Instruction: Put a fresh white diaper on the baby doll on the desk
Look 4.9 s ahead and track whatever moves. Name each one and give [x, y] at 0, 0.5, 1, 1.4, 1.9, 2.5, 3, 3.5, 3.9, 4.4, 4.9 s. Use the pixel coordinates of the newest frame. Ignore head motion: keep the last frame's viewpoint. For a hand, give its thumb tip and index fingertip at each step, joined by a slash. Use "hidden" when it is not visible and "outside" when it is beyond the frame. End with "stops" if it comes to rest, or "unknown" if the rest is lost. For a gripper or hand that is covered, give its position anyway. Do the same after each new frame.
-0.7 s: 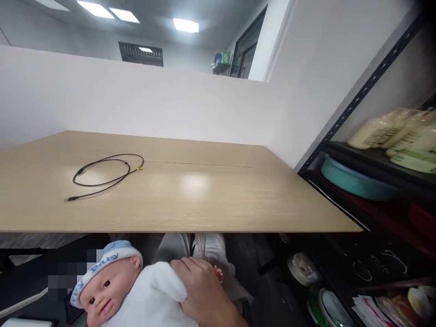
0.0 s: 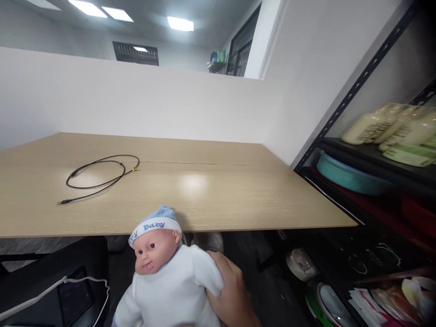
baby doll in white outfit: [174, 300] [189, 286] [197, 268] [198, 238] [196, 206] [195, 175] [195, 162] [195, 160] stops
left hand: [166, 283]/[168, 273] [151, 280]/[143, 251] [159, 255]/[168, 236] [166, 218]/[168, 210] [174, 192]/[172, 188] [175, 168]/[173, 164] [178, 159]/[175, 155] [169, 161]/[167, 155] [167, 160]/[166, 155] [165, 160]/[165, 157] [165, 159]/[164, 153]
right hand: [207, 277]/[200, 260] [221, 263]/[216, 246] [228, 244]/[225, 229] [232, 217]/[228, 211] [221, 197]/[219, 189] [216, 170]/[217, 165] [211, 159]/[212, 156] [218, 162]/[220, 157] [220, 161]/[221, 157] [223, 160]/[223, 159] [218, 161]/[221, 154]

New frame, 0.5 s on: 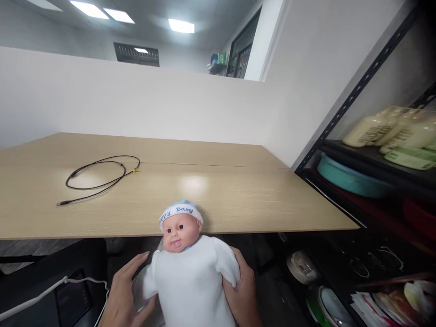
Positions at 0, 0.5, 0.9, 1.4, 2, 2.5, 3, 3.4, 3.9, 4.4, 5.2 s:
baby doll in white outfit: [191, 291] [198, 271] [200, 239] [197, 204] [196, 171] [195, 160] [195, 157] stops
left hand: [152, 284]/[144, 254] [160, 258]/[169, 238] [167, 221]/[169, 212] [176, 194]/[173, 190] [176, 169]/[174, 166] [179, 160]/[176, 156] [170, 162]/[168, 156] [168, 161]/[167, 156] [166, 161]/[166, 158] [166, 160]/[165, 154] [160, 161]/[161, 158]
right hand: [223, 267]/[218, 250] [230, 247]/[227, 232] [234, 220]/[230, 213] [223, 199]/[220, 191] [218, 171]/[218, 167] [212, 161]/[213, 158] [219, 163]/[221, 158] [221, 163]/[222, 158] [224, 162]/[224, 160] [219, 162]/[222, 156] [224, 165]/[224, 159]

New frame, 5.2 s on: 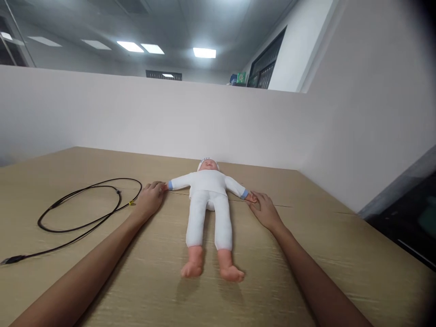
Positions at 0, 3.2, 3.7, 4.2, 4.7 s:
baby doll in white outfit: [208, 189] [207, 197] [207, 197] [207, 194] [206, 180]
white diaper: hidden outside outside outside [205, 292]
right hand: [250, 202]/[249, 192] outside/[185, 322] outside/[185, 319] outside/[185, 303] [191, 277]/[187, 246]

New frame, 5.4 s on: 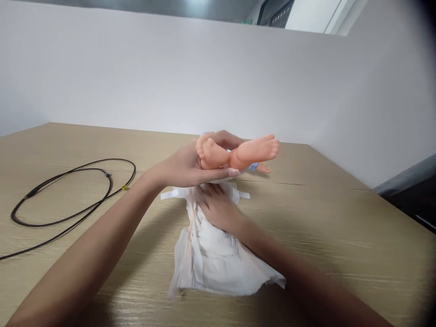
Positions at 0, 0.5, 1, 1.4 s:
white diaper: [215, 243] [212, 230] [210, 219] [212, 216]
left hand: [238, 176]/[248, 152] [236, 170]/[246, 147] [235, 168]/[240, 146] [234, 170]/[241, 145]

